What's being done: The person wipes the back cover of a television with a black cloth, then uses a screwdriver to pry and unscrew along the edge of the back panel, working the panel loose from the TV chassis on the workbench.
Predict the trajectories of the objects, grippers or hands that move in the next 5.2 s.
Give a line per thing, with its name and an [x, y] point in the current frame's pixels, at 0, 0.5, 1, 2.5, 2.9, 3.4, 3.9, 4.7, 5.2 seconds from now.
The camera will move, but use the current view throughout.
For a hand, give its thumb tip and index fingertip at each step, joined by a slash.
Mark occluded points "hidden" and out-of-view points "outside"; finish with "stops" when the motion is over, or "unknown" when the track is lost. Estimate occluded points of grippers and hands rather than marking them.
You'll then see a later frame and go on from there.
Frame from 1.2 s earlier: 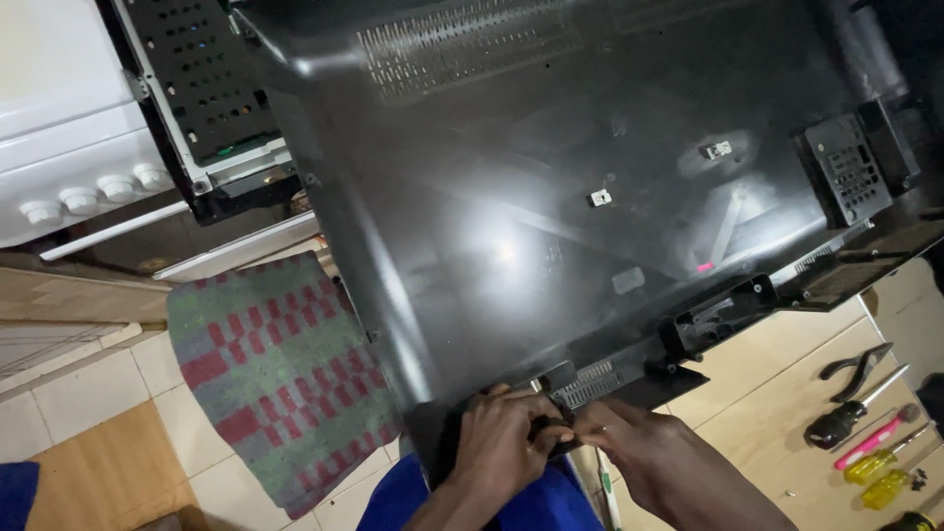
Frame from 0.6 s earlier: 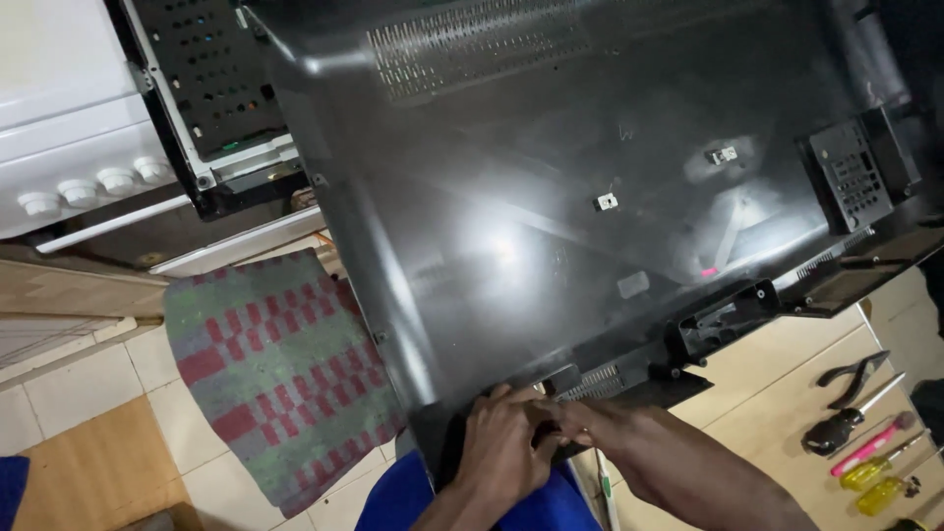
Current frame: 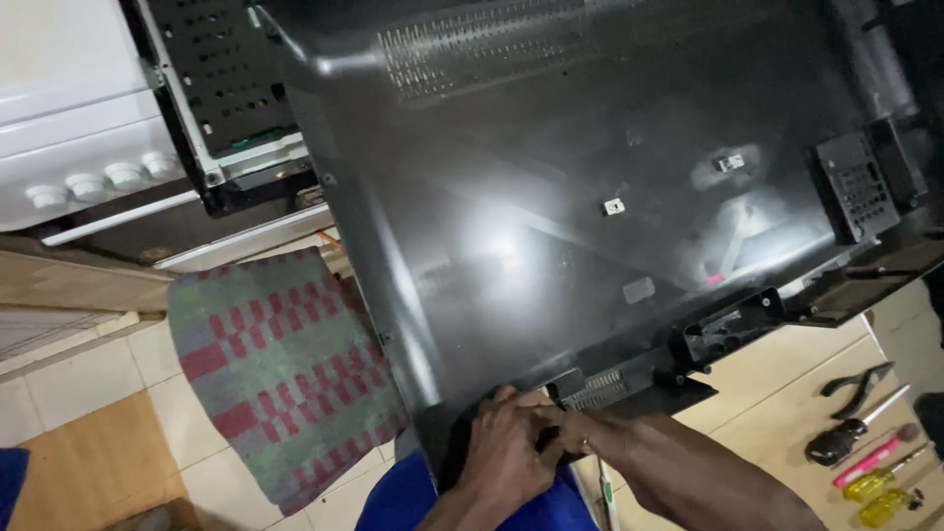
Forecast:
thin metal pry tool: hidden hidden hidden [602, 425] [580, 429] hidden hidden hidden hidden
left hand: [549, 446]/[555, 439] [560, 440]/[561, 447] [564, 439]/[565, 442] [539, 450]/[550, 434] [550, 449]/[553, 433] [546, 450]/[555, 440] [542, 448]/[564, 436] [538, 446]/[550, 422] [523, 436]/[534, 422]
right hand: [627, 482]/[567, 457] [605, 462]/[575, 435] [601, 451]/[575, 432] [641, 419]/[638, 410] [601, 431]/[598, 421] [591, 459]/[582, 450] [597, 444]/[590, 433] [602, 449]/[574, 436] [578, 436]/[569, 434]

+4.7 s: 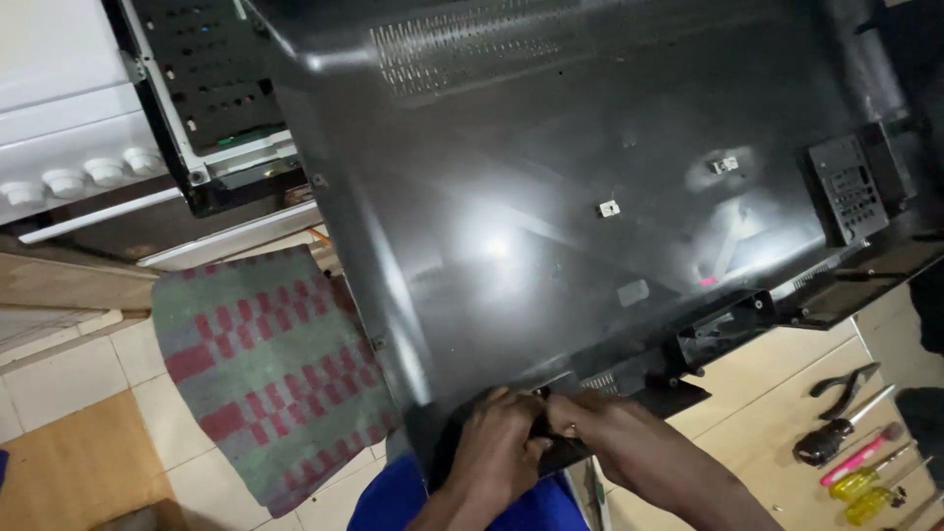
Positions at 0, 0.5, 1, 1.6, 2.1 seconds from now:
thin metal pry tool: hidden hidden hidden [656, 395] [626, 440]
left hand: [530, 447]/[542, 423] [515, 437]/[526, 423] [515, 432]/[533, 418] [524, 457]/[553, 451] [556, 466]/[545, 458]
right hand: [594, 450]/[566, 437] [570, 438]/[561, 435] [561, 422]/[562, 418] [689, 390]/[680, 389] [656, 461]/[663, 453]

